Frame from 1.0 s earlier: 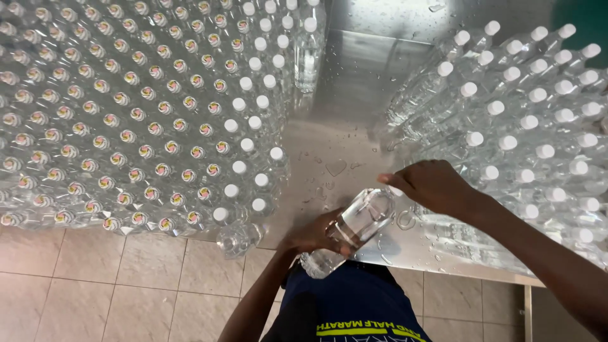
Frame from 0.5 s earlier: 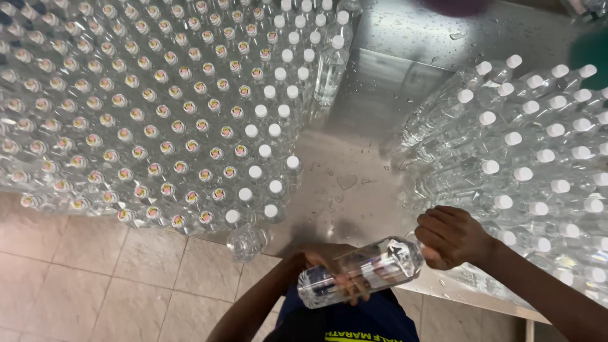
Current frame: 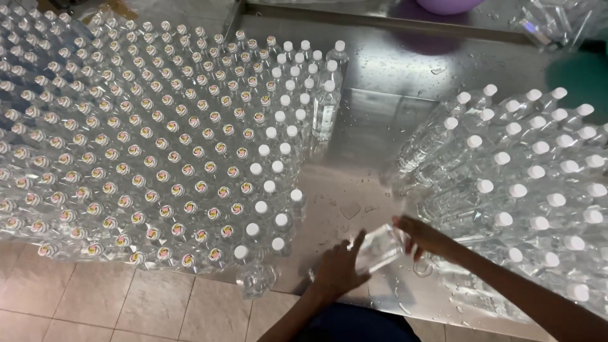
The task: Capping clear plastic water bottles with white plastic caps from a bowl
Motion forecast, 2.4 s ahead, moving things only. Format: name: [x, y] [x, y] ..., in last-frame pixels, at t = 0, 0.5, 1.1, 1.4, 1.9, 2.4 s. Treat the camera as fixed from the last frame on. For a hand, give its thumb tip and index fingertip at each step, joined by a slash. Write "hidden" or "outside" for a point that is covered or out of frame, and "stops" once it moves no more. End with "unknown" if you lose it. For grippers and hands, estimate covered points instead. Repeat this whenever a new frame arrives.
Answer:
clear water bottle with white cap: [371, 253] [335, 153] [320, 132] stops
clear water bottle with white cap: [449, 200] [449, 200] [449, 200] [449, 202] [370, 255] [350, 248]
left hand: [371, 274]/[364, 227] [343, 251]/[322, 220] [348, 262]/[339, 239] [373, 250]/[368, 225] [365, 274]/[374, 252] [353, 256]/[361, 248]
right hand: [395, 223]/[392, 225] [327, 136]/[339, 130] [452, 162]/[467, 159] [441, 192]/[456, 186] [404, 211]/[403, 201] [389, 213]/[381, 199]

